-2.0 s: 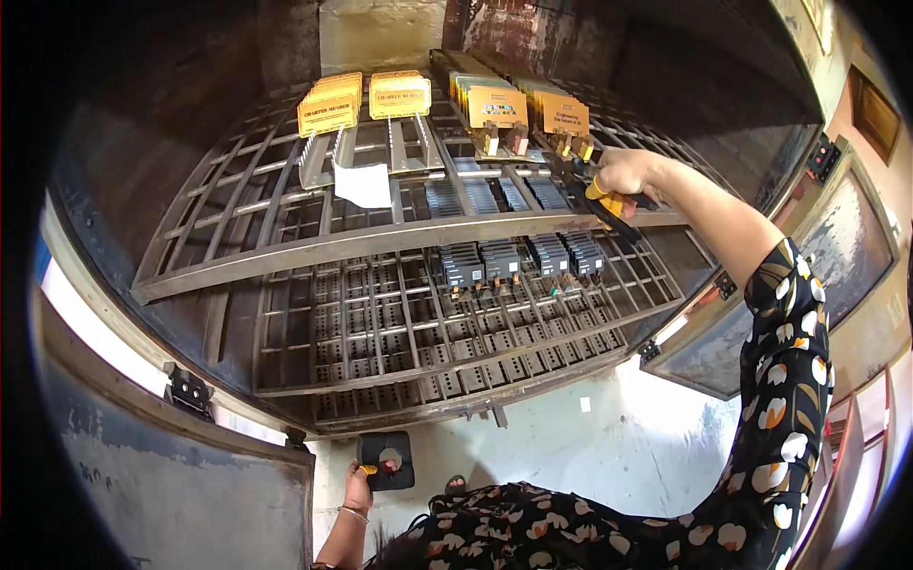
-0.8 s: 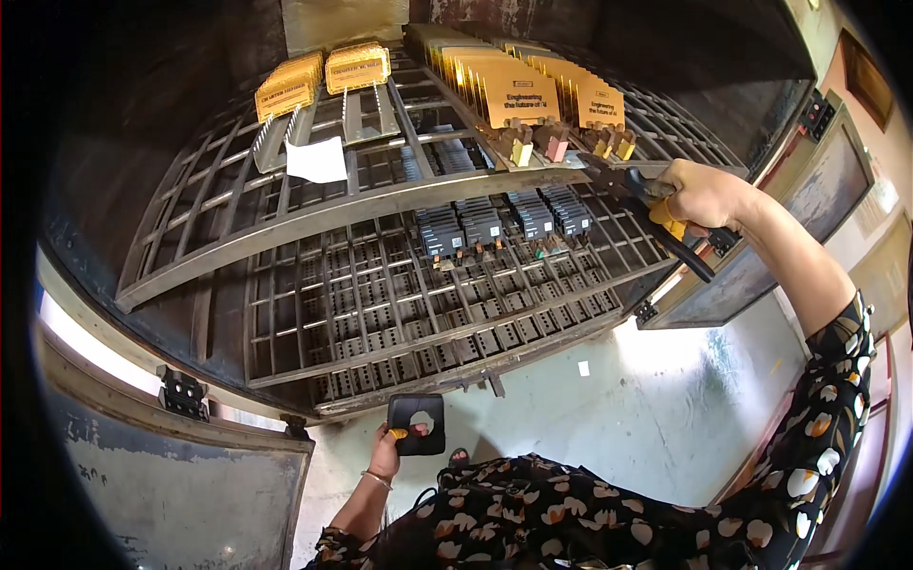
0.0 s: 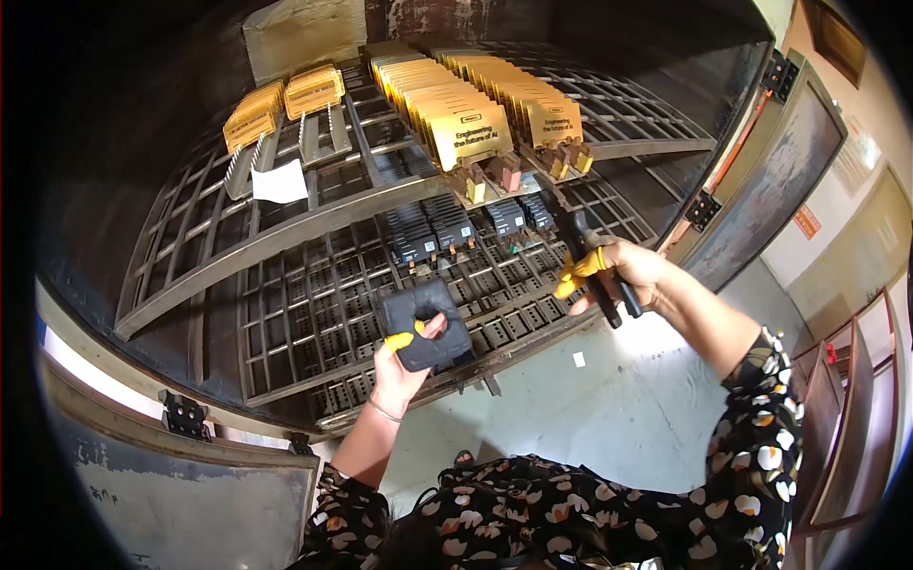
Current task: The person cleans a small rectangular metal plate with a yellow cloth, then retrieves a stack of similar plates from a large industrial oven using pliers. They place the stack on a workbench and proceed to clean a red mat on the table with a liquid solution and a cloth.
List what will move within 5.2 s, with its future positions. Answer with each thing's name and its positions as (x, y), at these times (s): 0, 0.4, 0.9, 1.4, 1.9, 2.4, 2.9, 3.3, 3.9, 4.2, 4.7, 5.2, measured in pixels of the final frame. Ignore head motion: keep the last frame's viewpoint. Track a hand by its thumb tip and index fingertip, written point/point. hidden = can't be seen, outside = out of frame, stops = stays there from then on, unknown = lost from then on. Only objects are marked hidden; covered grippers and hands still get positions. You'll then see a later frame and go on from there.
rack of gold metal plates: (482, 103) (486, 99) (542, 144) (665, 220) (695, 234) (736, 226) (871, 360) hidden hidden hidden hidden hidden
black-handled pliers: (585, 256) (618, 261) (706, 348) (778, 407) (787, 413) (780, 411) (848, 491) hidden hidden hidden hidden hidden
black square pad with a hole: (427, 326) (437, 265) (497, 218) hidden hidden hidden hidden hidden hidden hidden (633, 409) (259, 442)
left hand: (403, 334)/(423, 321) (388, 256)/(432, 251) (463, 199)/(506, 178) (502, 212)/(536, 183) (492, 214)/(523, 184) (589, 228)/(614, 219) (812, 309)/(827, 314) unknown
right hand: (580, 262)/(568, 264) (597, 266)/(593, 267) (717, 383)/(705, 369) (776, 445)/(768, 427) (782, 455)/(774, 443) (774, 451)/(773, 441) (832, 512)/(832, 508) unknown

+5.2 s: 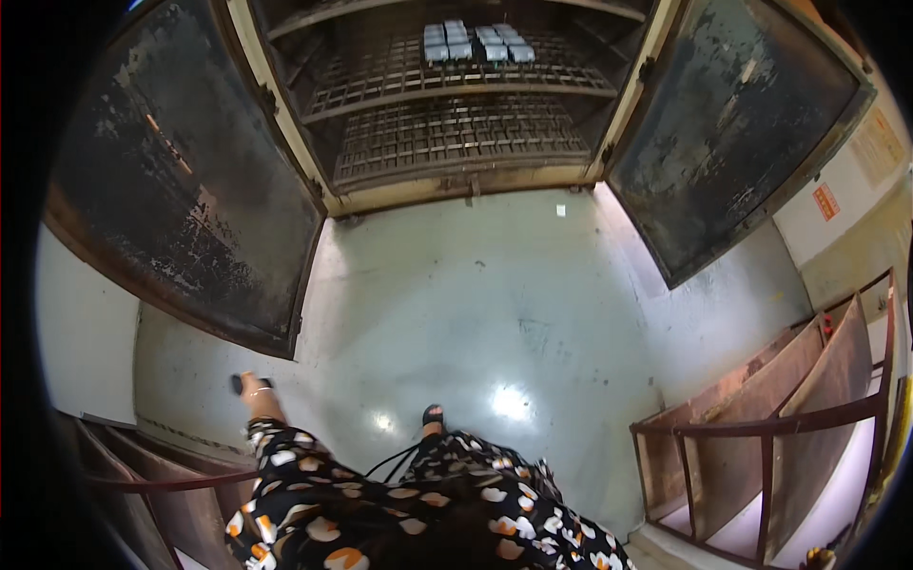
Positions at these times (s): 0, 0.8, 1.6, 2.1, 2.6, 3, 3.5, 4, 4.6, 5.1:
black-handled pliers: hidden (764, 322) (782, 247) (754, 219) (703, 217) (618, 218) (571, 133) (576, 180) (580, 253) outside
black square pad with a hole: (248, 383) (130, 340) (221, 292) (318, 194) (421, 98) (428, 100) (582, 47) (568, 51) (546, 49) (687, 288)
oven door with red warning label: (185, 199) (201, 181) (215, 141) (301, 149) (349, 54) (357, 56) (354, 10) (354, 10) (354, 10) hidden
oven door with latch bar and yellow label: (728, 128) (728, 128) (732, 120) (736, 132) (693, 87) (633, 52) outside outside (664, 23) (820, 443)
left hand: (248, 377)/(253, 384) (128, 317)/(135, 311) (196, 281)/(203, 279) (312, 175)/(309, 174) (432, 94)/(422, 99) (442, 112)/(434, 102) (563, 69)/(564, 47) (559, 63)/(559, 41) (548, 53)/(555, 34) (688, 278)/(692, 290)
right hand: (843, 516)/(837, 515) (783, 304)/(781, 308) (788, 232)/(784, 229) (748, 201)/(758, 204) (677, 202)/(686, 194) (614, 210)/(614, 203) (562, 148)/(559, 147) (505, 109)/(507, 117) (581, 266)/(570, 258) outside

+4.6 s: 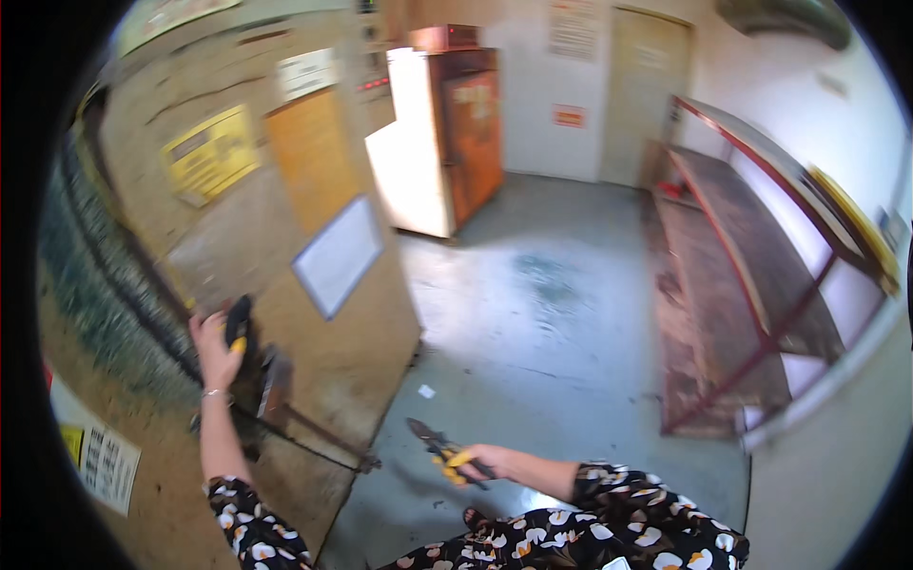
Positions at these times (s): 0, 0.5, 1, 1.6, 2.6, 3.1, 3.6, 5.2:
rack of gold metal plates: (853, 225) (853, 225) (853, 225) (853, 225) (869, 259) (884, 314) (880, 373) hidden
black-handled pliers: (447, 452) (817, 465) (885, 366) (888, 342) (907, 357) hidden hidden hidden
black square pad with a hole: (240, 335) (543, 377) (785, 355) (827, 325) (867, 294) (868, 301) hidden hidden
oven door with latch bar and yellow label: (257, 242) (790, 334) (790, 334) (790, 334) (790, 334) (790, 334) hidden hidden
left hand: (245, 337)/(231, 313) (534, 373)/(548, 371) (778, 344)/(782, 353) (825, 313)/(827, 315) (862, 274)/(871, 276) (863, 277)/(873, 280) (872, 300)/(883, 308) unknown
right hand: (459, 461)/(446, 463) (820, 477)/(806, 463) (883, 383)/(877, 371) (888, 354)/(881, 349) (906, 367)/(904, 366) unknown

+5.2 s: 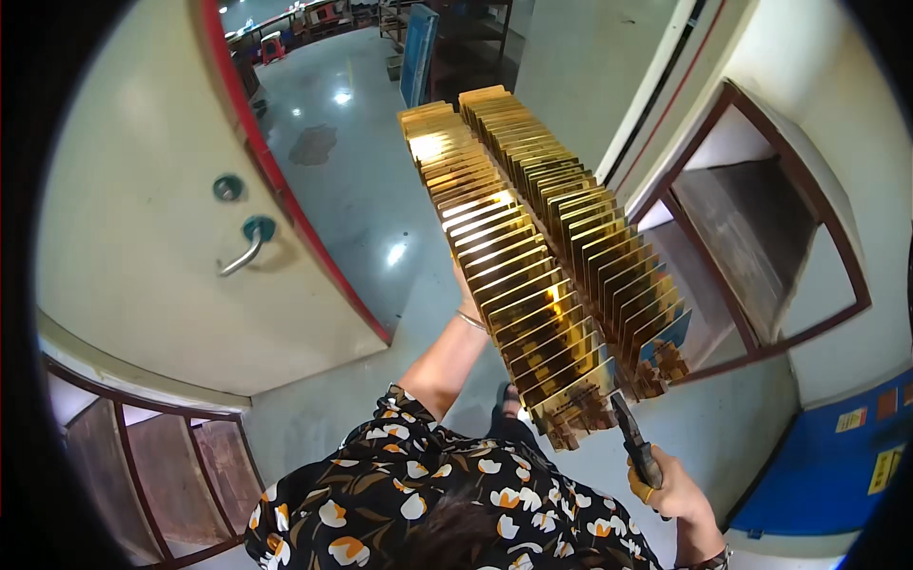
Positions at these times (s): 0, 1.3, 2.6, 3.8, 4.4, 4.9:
rack of gold metal plates: (542, 249) (343, 33) outside outside outside outside
black-handled pliers: (639, 449) (410, 43) outside outside outside outside
left hand: (473, 225)/(515, 218) (334, 47)/(342, 44) outside outside outside outside
right hand: (636, 484)/(637, 471) (421, 44)/(417, 45) outside outside outside outside

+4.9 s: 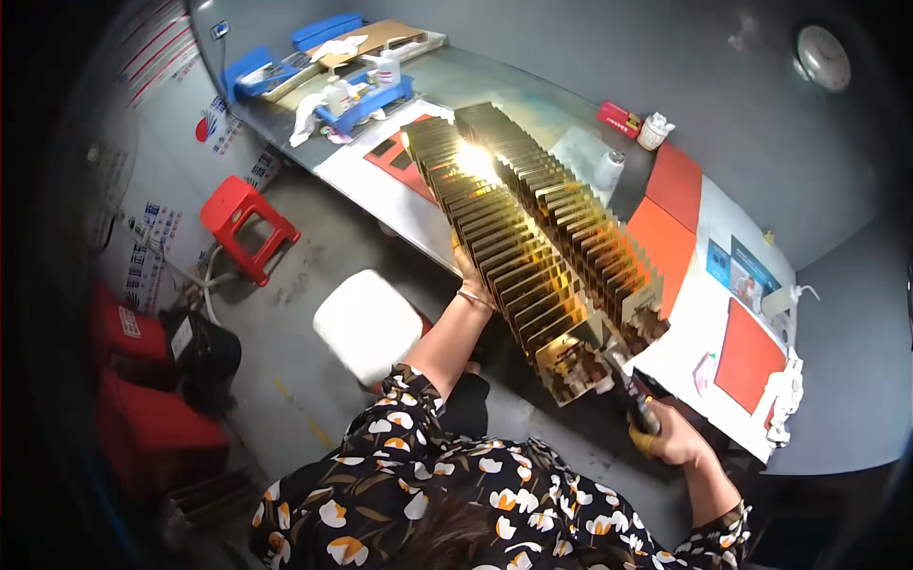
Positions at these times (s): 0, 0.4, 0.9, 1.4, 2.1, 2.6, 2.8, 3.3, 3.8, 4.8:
rack of gold metal plates: (535, 235) (533, 150) (531, 126) (517, 127) (526, 117) stops
black-handled pliers: (638, 402) (636, 236) (628, 155) (612, 151) (611, 160) (608, 167) (610, 169) (645, 161) (688, 283) (661, 300)
black square pad with a hole: hidden hidden hidden hidden (492, 150) (505, 175) (517, 184) (494, 202) (327, 220) (327, 145)
left hand: (473, 223)/(504, 219) (488, 133)/(513, 125) (489, 117)/(504, 110) (490, 116)/(504, 112) (470, 131)/(491, 133) (476, 156)/(505, 168) (486, 172)/(512, 185) (479, 199)/(494, 210) (309, 206)/(318, 208) (360, 173)/(340, 163)
right hand: (633, 440)/(634, 427) (644, 263)/(646, 258) (652, 176)/(636, 171) (639, 168)/(620, 164) (625, 177)/(620, 174) (624, 182)/(618, 180) (626, 182)/(621, 182) (658, 176)/(648, 173) (683, 281)/(684, 282) (651, 308)/(665, 309)

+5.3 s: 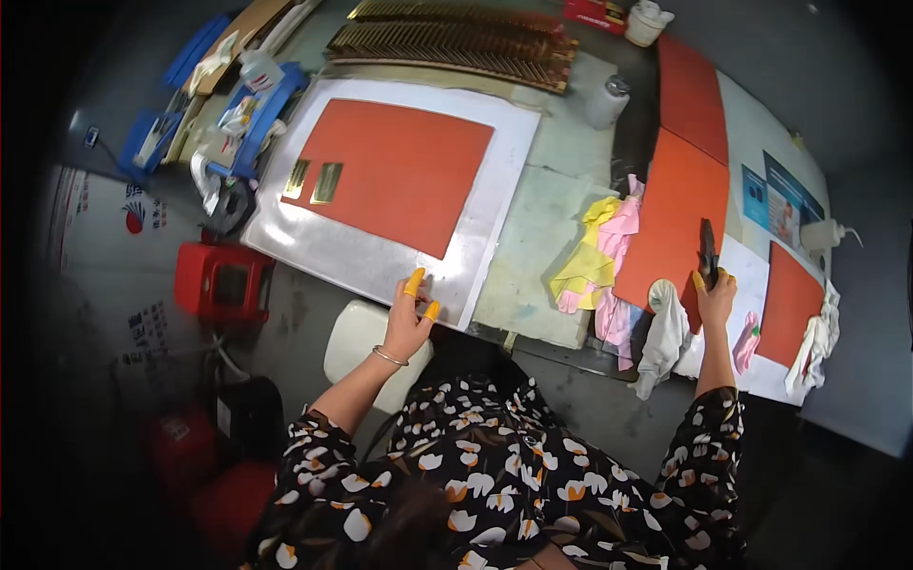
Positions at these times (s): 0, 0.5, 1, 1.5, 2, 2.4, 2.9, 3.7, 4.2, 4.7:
black-handled pliers: (709, 259) (706, 258) (715, 264) (685, 259) stops
small stack of gold metal plates: (297, 178) (297, 178) (297, 178) (297, 178) (308, 184) (303, 184) (300, 185) (282, 155) (177, 115) (261, 79)
left hand: (432, 307)/(425, 275) (455, 341)/(464, 322) (400, 290)/(419, 269) (294, 214)/(281, 166) (301, 205)/(309, 156) (299, 205)/(301, 157) (295, 204)/(298, 160) (274, 176)/(284, 133) (186, 121)/(183, 109) (264, 85)/(254, 67)
right hand: (697, 276)/(719, 268) (702, 276)/(717, 267) (713, 276)/(733, 264) (420, 223)/(429, 194) (438, 213)/(441, 193) (443, 214)/(443, 194) (442, 212)/(440, 193) (434, 216)/(436, 198) stops

